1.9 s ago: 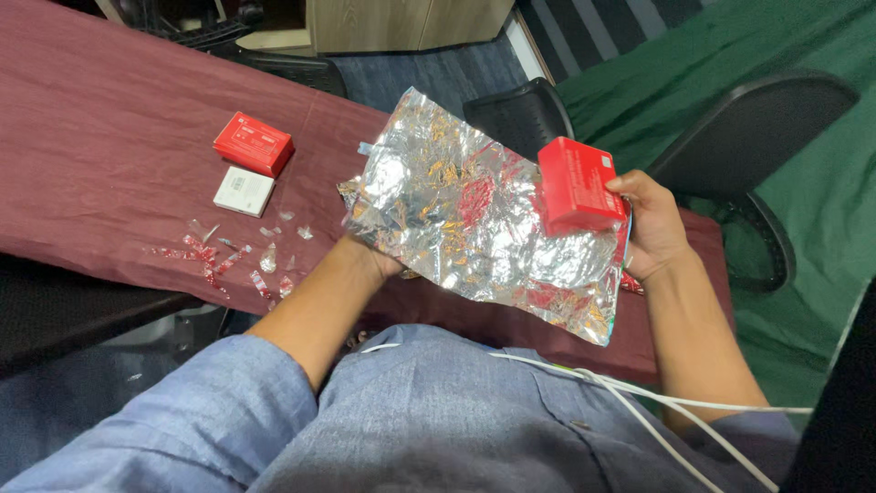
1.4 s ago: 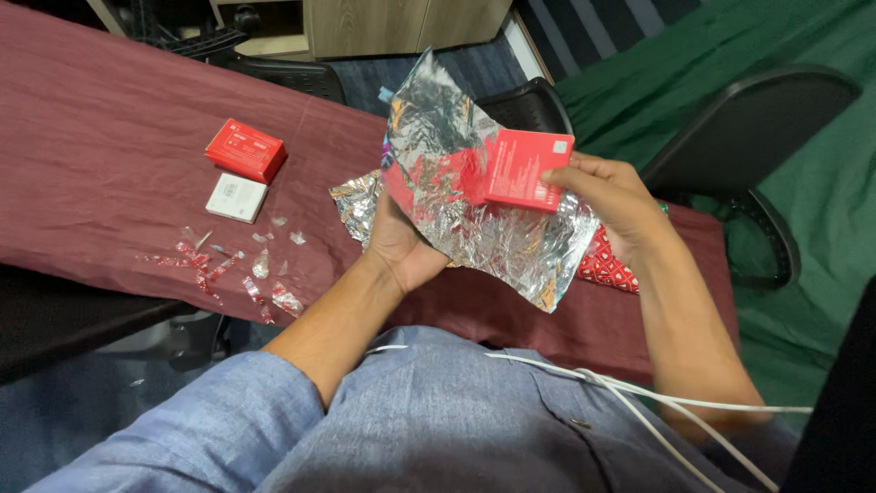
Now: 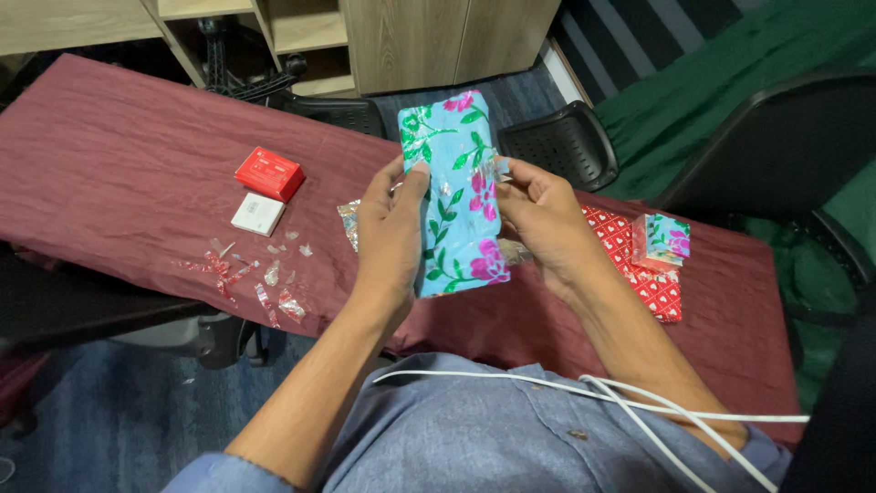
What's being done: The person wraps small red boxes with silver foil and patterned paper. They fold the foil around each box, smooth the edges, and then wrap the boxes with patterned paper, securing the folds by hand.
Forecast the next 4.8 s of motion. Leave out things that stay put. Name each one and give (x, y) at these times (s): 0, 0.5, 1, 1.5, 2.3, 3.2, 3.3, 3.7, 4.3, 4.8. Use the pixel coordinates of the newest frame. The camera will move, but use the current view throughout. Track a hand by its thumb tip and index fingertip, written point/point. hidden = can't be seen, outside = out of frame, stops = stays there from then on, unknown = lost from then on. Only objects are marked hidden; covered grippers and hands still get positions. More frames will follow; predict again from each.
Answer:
small red box: (488, 157) (505, 130) (522, 114) (509, 138) (561, 133) (554, 140) (553, 142) (547, 139) (549, 135) (505, 105)
blue floral foil wrapping sheet: (456, 192) (461, 178) (483, 166) (465, 153) (521, 148) (519, 167) (518, 169) (511, 163) (507, 157) (468, 129)
left hand: (423, 161)/(433, 154) (430, 148)/(449, 144) (469, 147)/(481, 141) (451, 129)/(461, 108) (520, 120)/(531, 117) (516, 138)/(515, 137) (516, 141)/(507, 138) (515, 140)/(496, 131) (516, 134)/(494, 122) (469, 103)/(448, 95)
right hand: (484, 188)/(473, 171) (509, 167)/(517, 155) (525, 151)/(521, 116) (510, 145)/(510, 115) (587, 141)/(577, 111) (566, 149)/(550, 126) (563, 152)/(548, 127) (560, 159)/(544, 128) (620, 125)/(543, 108) (517, 189)/(513, 195)

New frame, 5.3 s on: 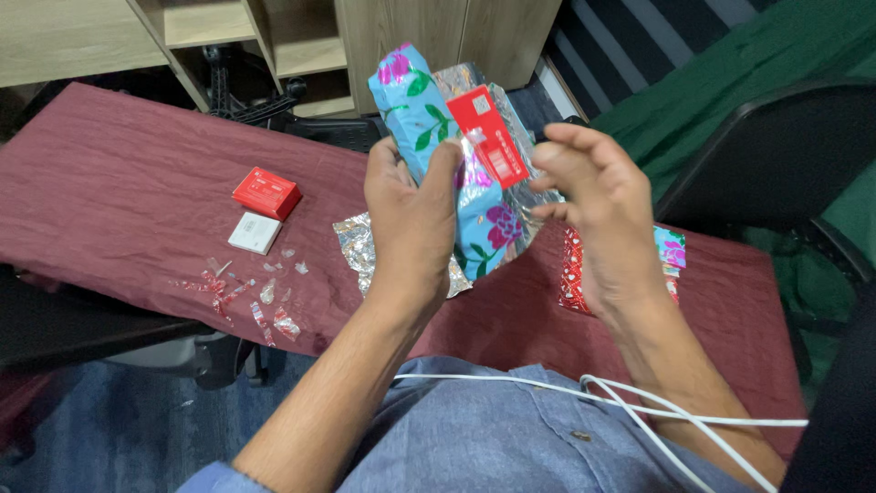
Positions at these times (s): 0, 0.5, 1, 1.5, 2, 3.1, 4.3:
small red box: (487, 136) (499, 141) (487, 141) (478, 149) (464, 168) (501, 183) (507, 192)
blue floral foil wrapping sheet: (458, 162) (465, 168) (463, 158) (452, 164) (435, 168) (470, 179) (479, 202)
left hand: (452, 139)/(436, 132) (468, 143)/(445, 135) (472, 138)/(440, 127) (473, 144)/(454, 134) (463, 165)/(441, 164) (499, 206)/(478, 194) (488, 232)/(505, 190)
right hand: (560, 156)/(544, 141) (522, 164)/(500, 143) (514, 166)/(497, 136) (513, 177)/(493, 146) (484, 192)/(464, 165) (452, 222)/(485, 188) (478, 204)/(486, 195)

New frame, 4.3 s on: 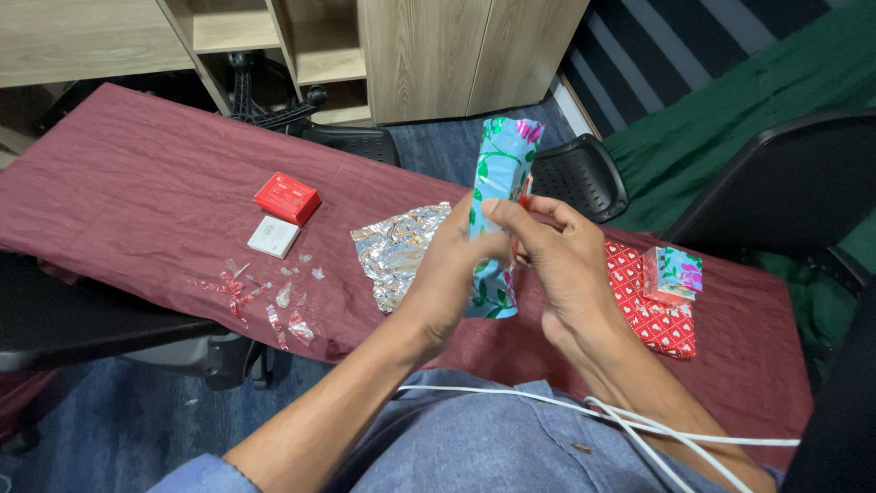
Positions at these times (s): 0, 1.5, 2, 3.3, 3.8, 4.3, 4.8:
blue floral foil wrapping sheet: (498, 205) (506, 215) (501, 205) (499, 205) (482, 211) (474, 215) (468, 226)
left hand: (507, 234)/(524, 194) (511, 172)/(496, 170) (521, 180)/(489, 167) (529, 190)/(521, 179) (495, 156)/(494, 157) (477, 164)/(471, 153) (459, 172)/(456, 163)
right hand: (497, 207)/(504, 199) (536, 204)/(506, 188) (527, 211)/(505, 211) (519, 208)/(509, 197) (537, 208)/(522, 209) (537, 208)/(526, 207) (511, 214)/(501, 215)

